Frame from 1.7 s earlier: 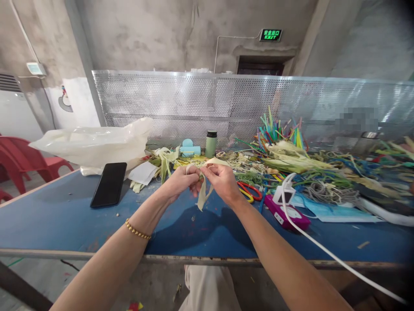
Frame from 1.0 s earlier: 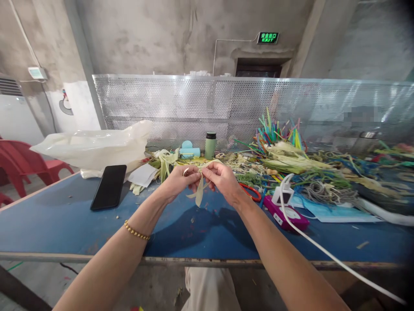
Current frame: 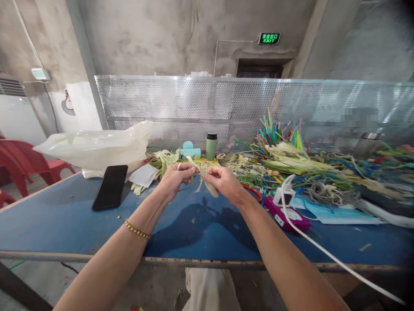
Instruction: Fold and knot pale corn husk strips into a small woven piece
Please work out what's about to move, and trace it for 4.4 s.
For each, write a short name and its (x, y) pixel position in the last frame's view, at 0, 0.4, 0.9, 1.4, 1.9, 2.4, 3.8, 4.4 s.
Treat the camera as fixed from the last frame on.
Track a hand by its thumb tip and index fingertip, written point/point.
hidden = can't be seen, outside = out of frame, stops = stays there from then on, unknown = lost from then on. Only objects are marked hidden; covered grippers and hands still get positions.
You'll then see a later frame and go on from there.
pale corn husk strip bundle: (201, 175) (203, 177) (203, 179) (205, 179) (206, 181) (208, 182) (201, 180) (201, 181)
left hand: (198, 170)/(197, 173) (202, 177)/(200, 180) (204, 177)/(200, 183) (204, 180)/(202, 185) (208, 181)/(205, 185) (208, 184)/(206, 187) (201, 177)/(201, 179) (197, 178)/(200, 180)
right hand: (200, 174)/(207, 181) (203, 170)/(202, 174) (202, 176)/(205, 177) (204, 171)/(205, 177) (202, 171)/(206, 175) (201, 171)/(206, 175) (202, 176)/(205, 178) (200, 176)/(204, 179)

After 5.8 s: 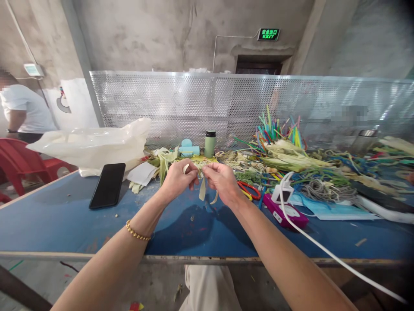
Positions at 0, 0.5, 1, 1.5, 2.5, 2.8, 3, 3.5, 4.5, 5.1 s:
left hand: (199, 172)/(197, 173) (203, 172)/(202, 175) (203, 170)/(200, 173) (200, 166)/(197, 166) (200, 167)/(198, 172) (200, 168)/(198, 170) (203, 171)/(203, 172) (205, 172)/(206, 176) (207, 175)/(202, 183) (202, 164)/(199, 183)

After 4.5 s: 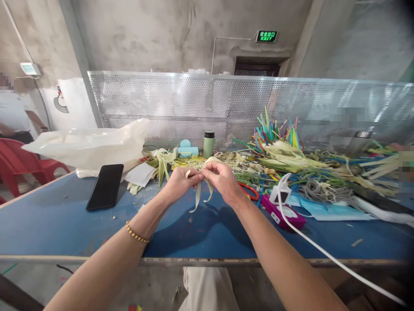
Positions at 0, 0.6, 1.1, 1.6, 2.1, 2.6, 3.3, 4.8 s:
left hand: (206, 176)/(201, 184) (200, 166)/(198, 184) (209, 180)/(203, 188) (201, 166)/(203, 177) (202, 173)/(197, 178) (205, 177)/(199, 179) (205, 179)/(203, 179) (203, 174)/(197, 176)

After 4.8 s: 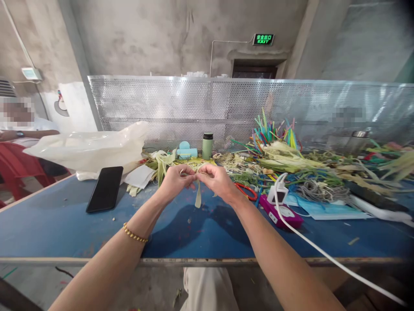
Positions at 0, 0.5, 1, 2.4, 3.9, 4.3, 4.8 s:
left hand: (201, 175)/(195, 177) (195, 179)/(192, 180) (195, 178)/(193, 179) (204, 182)/(201, 183) (197, 186)/(195, 191) (195, 180)/(195, 183) (197, 177)/(196, 179)
right hand: (197, 175)/(199, 177) (199, 180)/(200, 181) (197, 177)/(201, 180) (195, 171)/(202, 182) (205, 177)/(198, 173) (203, 180)/(194, 170) (202, 181)/(196, 176)

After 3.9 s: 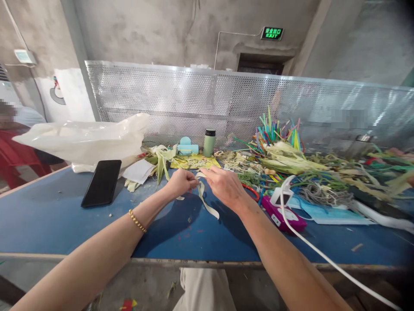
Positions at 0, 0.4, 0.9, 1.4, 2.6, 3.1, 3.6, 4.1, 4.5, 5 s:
pale corn husk strip bundle: (200, 182) (193, 178) (193, 178) (195, 179) (202, 179) (200, 179) (192, 181) (207, 177) (195, 177) (189, 184)
left hand: (198, 184)/(196, 188) (197, 177)/(197, 181) (199, 174)/(198, 177) unknown
right hand: (208, 176)/(200, 171) (205, 178)/(196, 168) (204, 179)/(198, 174) (195, 177)/(197, 179) (200, 174)/(204, 176) (204, 172)/(202, 173) (195, 183)/(194, 188) (203, 168)/(211, 173) (193, 183)/(199, 186) (193, 185)/(192, 190)

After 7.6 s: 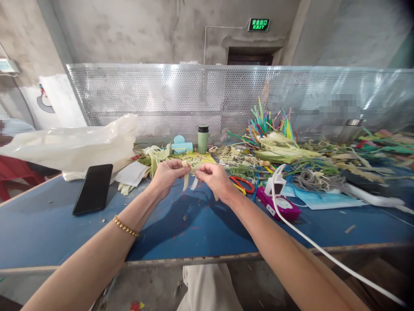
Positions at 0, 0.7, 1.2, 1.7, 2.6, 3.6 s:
left hand: (194, 168)/(189, 169) (197, 178)/(196, 172) (192, 176)/(184, 183) (193, 174)/(184, 182) (192, 172)/(185, 178) (189, 170)/(186, 174)
right hand: (195, 173)/(196, 176) (198, 176)/(197, 181) (203, 173)/(198, 173) (203, 170)/(197, 167) (193, 182)/(194, 187) (193, 183)/(195, 179)

